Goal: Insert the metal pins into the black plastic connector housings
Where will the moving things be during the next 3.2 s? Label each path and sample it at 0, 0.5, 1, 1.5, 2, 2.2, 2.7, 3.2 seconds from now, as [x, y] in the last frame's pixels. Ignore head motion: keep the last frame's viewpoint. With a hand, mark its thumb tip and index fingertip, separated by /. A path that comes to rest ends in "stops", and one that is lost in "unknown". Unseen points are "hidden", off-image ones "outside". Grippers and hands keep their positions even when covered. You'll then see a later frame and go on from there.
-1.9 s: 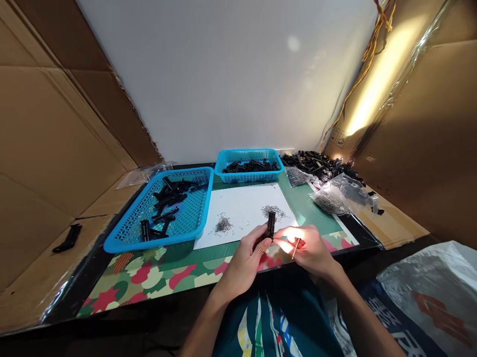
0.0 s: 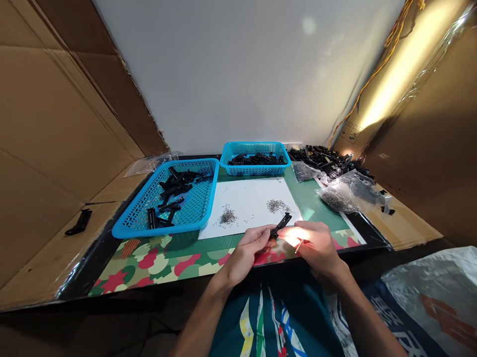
black plastic connector housing: [280, 225] [266, 230] [274, 233] [271, 235] [271, 235] [270, 231] [235, 165] hidden
thin metal push tool: [299, 246] [292, 233] [294, 216] [289, 226] [286, 229] [295, 225] [313, 211] [311, 224]
left hand: [273, 227]/[282, 225] [268, 232]/[269, 226] [269, 238]/[274, 231] [270, 239]/[274, 237] [268, 240]/[274, 237] [264, 234]/[268, 230] [238, 170]/[236, 168] [241, 161]/[238, 156]
right hand: [292, 233]/[277, 236] [280, 227]/[274, 238] [293, 221]/[282, 224] [276, 220]/[277, 228] [273, 223]/[281, 240] [284, 216]/[280, 221] [313, 214]/[306, 220] [313, 216]/[311, 228]

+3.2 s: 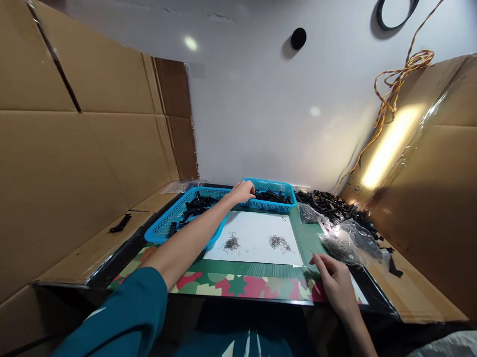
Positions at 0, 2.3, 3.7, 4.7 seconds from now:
black plastic connector housing: hidden [261, 247] [267, 247] [281, 269]
thin metal push tool: [311, 264] hidden [292, 264] [299, 266]
left hand: [257, 195]/[256, 189] [262, 255]/[265, 263] [273, 255]/[272, 263] [270, 287]/[282, 284]

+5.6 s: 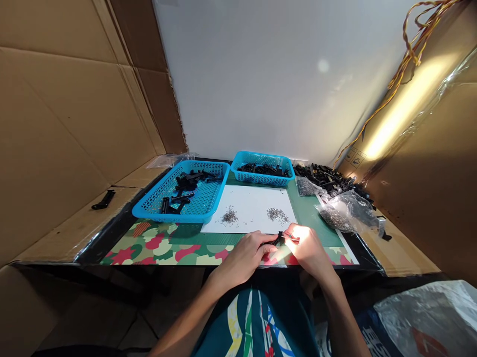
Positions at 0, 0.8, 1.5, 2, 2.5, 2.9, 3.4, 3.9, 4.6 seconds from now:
black plastic connector housing: [277, 239] [278, 238] [277, 237] [248, 210] [235, 209] [246, 213] [259, 214] [259, 217] [264, 224]
thin metal push tool: [291, 238] [297, 228] [295, 229] [294, 223] [256, 220] [264, 223] [281, 226] [281, 232] [282, 251]
left hand: [271, 250]/[278, 245] [271, 245]/[281, 239] [270, 242]/[280, 248] [249, 219]/[252, 218] [238, 218]/[243, 223] [249, 222]/[253, 225] [261, 227]/[265, 232] [262, 227]/[264, 234] [260, 236]/[263, 216]
right hand: [287, 237]/[293, 245] [288, 222]/[288, 230] [286, 224]/[288, 237] [292, 220]/[283, 223] [253, 220]/[251, 221] [254, 221]/[255, 225] [265, 227]/[267, 232] [269, 229]/[267, 236] [270, 239]/[263, 245]

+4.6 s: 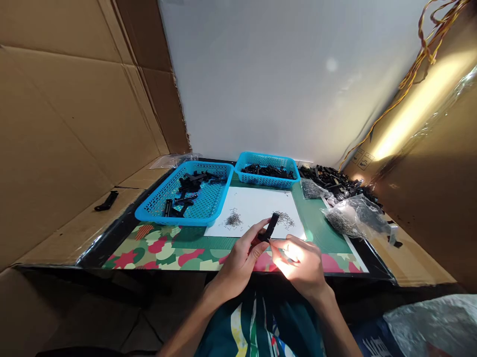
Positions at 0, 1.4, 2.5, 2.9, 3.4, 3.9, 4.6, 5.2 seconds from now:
black plastic connector housing: [270, 228] [263, 242] [266, 243] [266, 244] [272, 232] [267, 203] [253, 163] hidden
thin metal push tool: [289, 257] [289, 247] [287, 235] [286, 238] [324, 228] [317, 237] [318, 230] [329, 235]
left hand: [266, 241]/[269, 219] [267, 244]/[270, 241] [265, 245]/[271, 241] [265, 245]/[271, 242] [263, 238]/[266, 235] [264, 208]/[263, 203] [257, 167]/[256, 161] [202, 179]/[200, 172]
right hand: [277, 245]/[269, 250] [278, 243]/[271, 249] [276, 228]/[274, 238] [275, 230]/[273, 245] [323, 231]/[316, 240] [317, 238]/[318, 251] [320, 233]/[313, 232] [330, 237]/[325, 236]

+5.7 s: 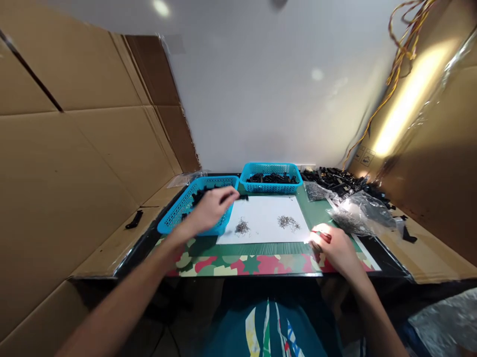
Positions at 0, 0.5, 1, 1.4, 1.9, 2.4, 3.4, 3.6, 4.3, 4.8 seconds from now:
black plastic connector housing: [237, 197] [273, 229] [280, 229] [281, 233] [285, 236] [293, 243] stops
thin metal push tool: [319, 234] [314, 234] [308, 234] [305, 238] [321, 245] [314, 243] [309, 244] [310, 243] [318, 232] [315, 234]
left hand: [237, 195]/[238, 200] [278, 223]/[277, 228] [292, 230]/[293, 234] [293, 234]/[287, 244] [291, 243]/[297, 233] [295, 248]/[301, 245] stops

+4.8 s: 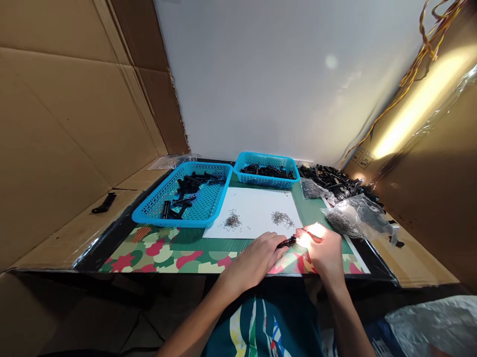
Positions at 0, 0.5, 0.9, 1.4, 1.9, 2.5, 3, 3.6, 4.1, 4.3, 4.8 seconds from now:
black plastic connector housing: [287, 242] [279, 235] [265, 221] [231, 207] [235, 214] [250, 218] [262, 222] [289, 248] [288, 248] [282, 243] [285, 242]
thin metal push tool: [309, 233] [319, 226] [303, 224] [253, 219] [263, 219] [278, 231] [297, 254] [309, 297] [303, 295] [298, 286] [299, 287]
left hand: [290, 248]/[292, 246] [284, 240]/[288, 225] [268, 224]/[268, 225] [234, 221]/[242, 219] [242, 226]/[246, 223] [253, 230]/[257, 236] [259, 237]/[271, 237] [286, 263]/[291, 241] [281, 261]/[293, 239] [275, 254]/[288, 234] [277, 255]/[290, 234]
right hand: [297, 229]/[299, 234] [311, 228]/[305, 222] [296, 225]/[299, 235] [253, 225]/[251, 228] [255, 218]/[254, 224] [263, 229]/[260, 230] [280, 244]/[283, 257] [292, 267]/[290, 273] [290, 265]/[291, 288] [286, 259]/[295, 284] [294, 258]/[299, 283]

